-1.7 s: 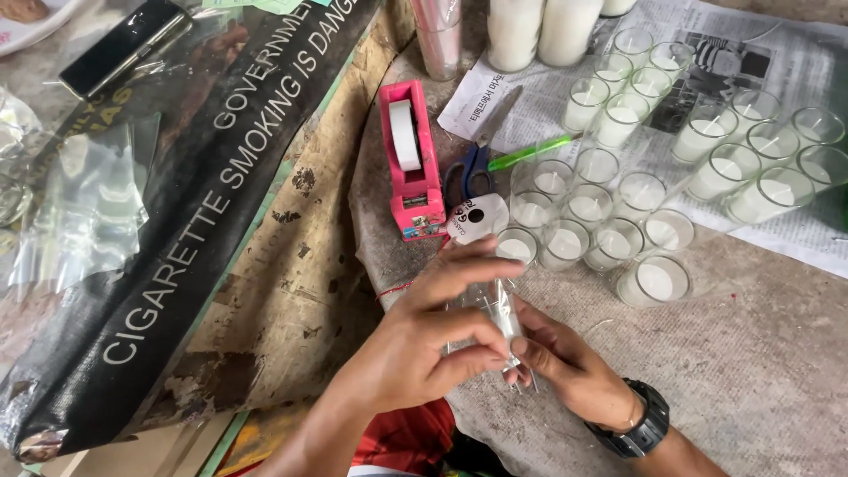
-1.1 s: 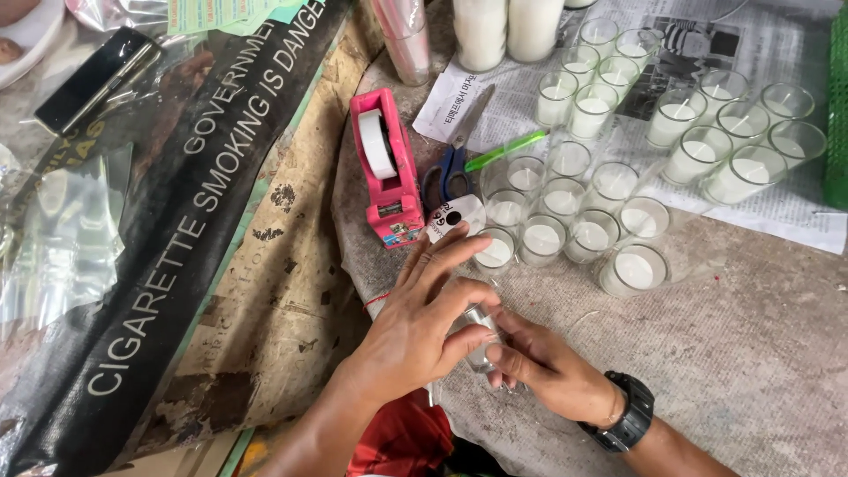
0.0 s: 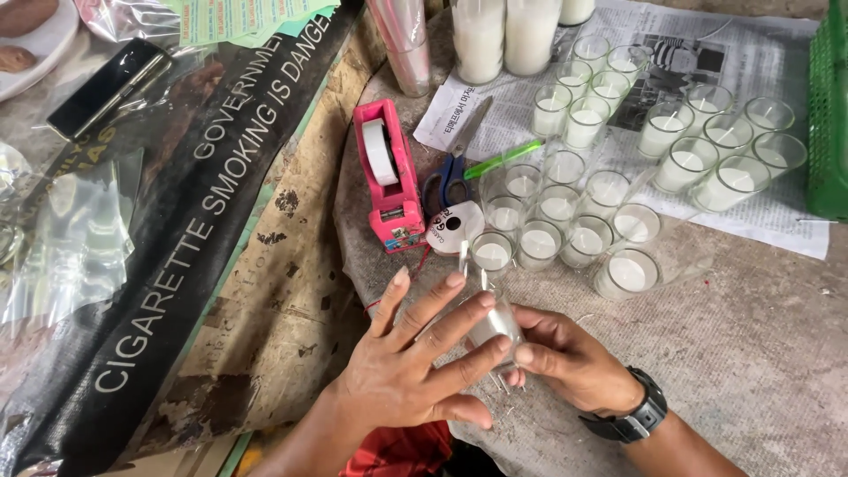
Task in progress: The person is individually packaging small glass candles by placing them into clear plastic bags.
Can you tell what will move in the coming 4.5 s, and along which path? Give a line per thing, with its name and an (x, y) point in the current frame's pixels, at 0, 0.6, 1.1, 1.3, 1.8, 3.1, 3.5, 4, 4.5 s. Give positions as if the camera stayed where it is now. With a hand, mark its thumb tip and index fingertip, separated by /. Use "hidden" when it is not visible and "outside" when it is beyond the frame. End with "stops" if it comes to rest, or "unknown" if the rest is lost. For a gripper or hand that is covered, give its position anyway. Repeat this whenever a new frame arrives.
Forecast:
small glass candle: (496, 331) (517, 329) (537, 318) (534, 308) (536, 305) (531, 308) stops
clear plastic wrapper: (490, 315) (507, 332) (502, 287) (499, 275) (485, 260) (503, 262) (508, 272) (505, 266) (518, 267)
left hand: (491, 434)/(510, 340) (423, 327)/(414, 278) (454, 328)/(450, 326) (428, 305)/(423, 306) (436, 306)/(436, 297) (468, 291)/(455, 292) (467, 288)/(456, 290) (470, 287)/(461, 288) (491, 296)/(475, 291)
right hand: (519, 356)/(478, 329) (545, 329)/(479, 310) (571, 305)/(500, 283) (566, 301)/(509, 295) (559, 310)/(515, 280) (548, 314)/(517, 282) (554, 305)/(514, 296) (551, 303)/(510, 274) (541, 308)/(508, 281)

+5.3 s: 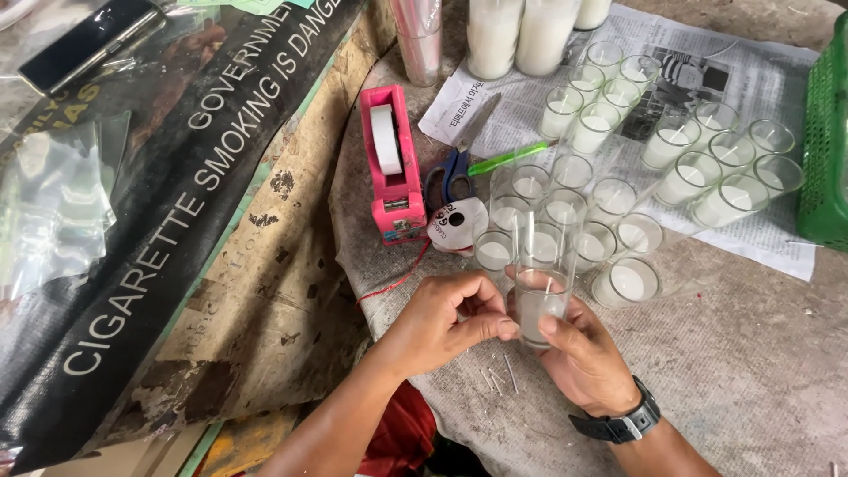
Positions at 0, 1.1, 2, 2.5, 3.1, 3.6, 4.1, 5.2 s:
small glass candle: (539, 309) (538, 296) (543, 294) (542, 290) (541, 297) (535, 300) (538, 299) (554, 306)
clear plastic wrapper: (541, 274) (533, 263) (537, 259) (537, 256) (535, 264) (526, 272) (531, 267) (549, 274)
left hand: (519, 330)/(497, 323) (436, 236)/(425, 238) (385, 218)/(386, 221) (394, 241)/(398, 246) (395, 247)/(388, 262) (526, 347)/(510, 349) (531, 309)/(498, 309) (541, 320)/(509, 316)
right hand: (544, 321)/(520, 276) (540, 319)/(526, 266) (543, 314)/(535, 261) (540, 312)/(532, 262) (548, 310)/(524, 282) (541, 325)/(518, 279) (530, 335)/(526, 269) (574, 312)/(540, 278)

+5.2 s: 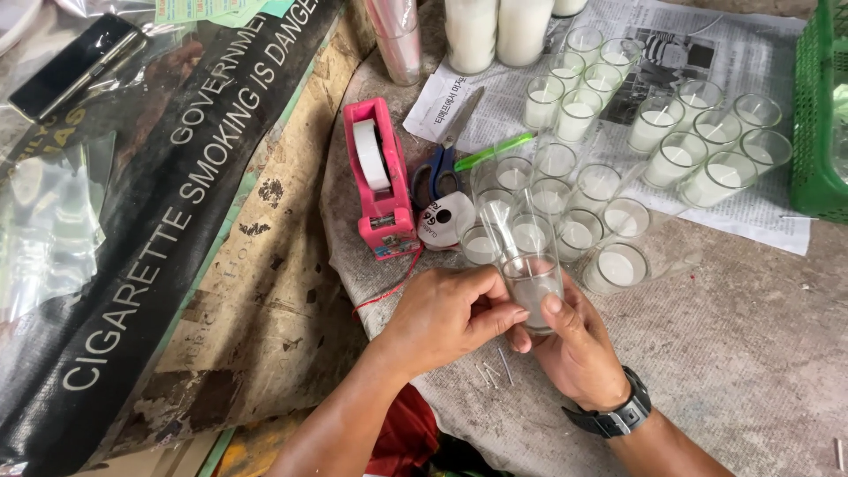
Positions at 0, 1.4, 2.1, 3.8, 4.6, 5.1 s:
small glass candle: (535, 294) (525, 316) (566, 276) stops
small glass candle: (717, 180) (717, 180) (717, 180) hidden hidden (630, 342)
clear plastic wrapper: (525, 262) (516, 297) (565, 264) (565, 264) (565, 264) hidden
clear plastic wrapper: hidden hidden hidden (37, 212) outside (439, 359)
left hand: (522, 309)/(490, 307) (407, 302)/(394, 293) (360, 228)/(348, 192) (72, 256)/(56, 272) outside (415, 374)/(410, 378)
right hand: (551, 299)/(520, 268) (513, 340)/(528, 290) (567, 318)/(611, 286) unknown

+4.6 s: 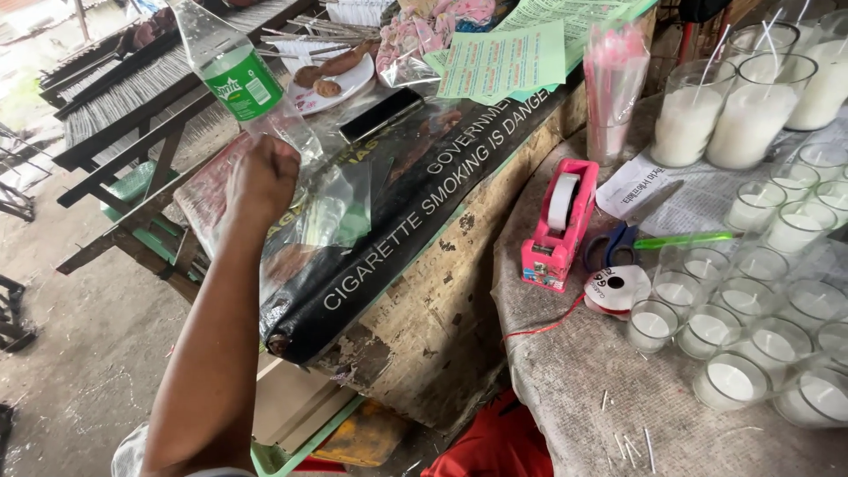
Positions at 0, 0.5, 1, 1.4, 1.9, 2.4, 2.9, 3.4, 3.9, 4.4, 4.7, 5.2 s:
small glass candle: hidden (820, 403) (799, 392) (771, 376) (757, 371) (749, 372) (733, 367) (705, 381) (718, 374) (699, 367) (691, 375) (673, 377)
clear plastic wrapper: (299, 152) (605, 378) (704, 362) (655, 346) (651, 343) (661, 336) (647, 342) (686, 367) (701, 365) (688, 362) (676, 371) (654, 378)
left hand: (298, 165)/(298, 165) (581, 382)/(576, 383) (657, 308)/(658, 309) (591, 301)/(585, 303) (575, 303)/(566, 305) (563, 300)/(559, 301) (549, 301)/(550, 298) (549, 240)/(536, 255) (542, 242)/(539, 251) (532, 276)/(532, 277) (533, 281)/(531, 283) (592, 341)/(587, 343)

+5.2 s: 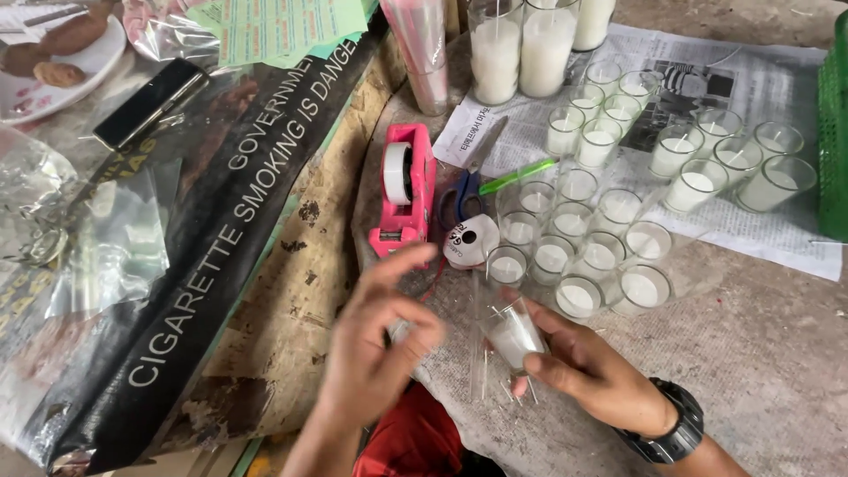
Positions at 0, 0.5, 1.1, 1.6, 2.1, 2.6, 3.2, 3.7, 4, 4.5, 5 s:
small glass candle: (515, 337) (532, 341) (520, 343) (538, 334) (550, 336) (583, 328) (571, 321) (576, 325) (574, 322) (557, 322) (558, 316)
clear plastic wrapper: (505, 334) (534, 333) (516, 331) (525, 323) (530, 322) (523, 304) (515, 296) (522, 298) (516, 290) (507, 274) (529, 264)
left hand: (437, 324)/(434, 326) (541, 341)/(533, 338) (554, 386)/(533, 328) (440, 322)/(428, 265) (469, 321)/(519, 333) (450, 309)/(451, 312) (424, 296)/(447, 273) (457, 310)/(460, 312) (452, 308)/(457, 304) (451, 305)/(447, 302) (482, 303)/(467, 295)
right hand: (527, 363)/(501, 290) (533, 368)/(514, 291) (527, 376)/(519, 280) (550, 367)/(519, 289) (601, 332)/(522, 287) (626, 335)/(543, 291) (610, 307)/(536, 290) (620, 326)/(537, 299) (608, 323)/(542, 296) (592, 326)/(529, 290) (598, 304)/(522, 292)

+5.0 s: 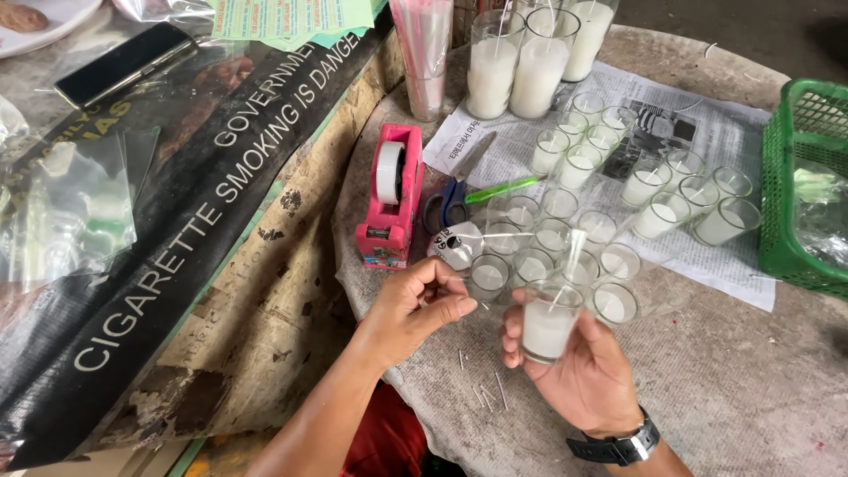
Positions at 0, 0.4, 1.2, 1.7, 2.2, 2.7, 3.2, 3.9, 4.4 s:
clear plastic wrapper: (523, 272) (532, 269) (550, 287) (550, 284) (528, 279) (534, 273) (534, 274) (532, 276) (527, 286)
left hand: (473, 305)/(459, 297) (489, 302)/(473, 292) (529, 318)/(499, 307) (532, 320)/(511, 325) (531, 320)/(504, 330) (388, 213)/(369, 215) (355, 206)/(359, 204) (379, 248)/(382, 252) (357, 260)/(359, 262)
right hand: (588, 313)/(515, 297) (578, 334)/(532, 292) (594, 309)/(527, 293) (574, 327)/(540, 291) (554, 333)/(526, 284) (551, 335)/(535, 282) (546, 332)/(533, 287) (549, 328)/(528, 285) (544, 329)/(514, 299)

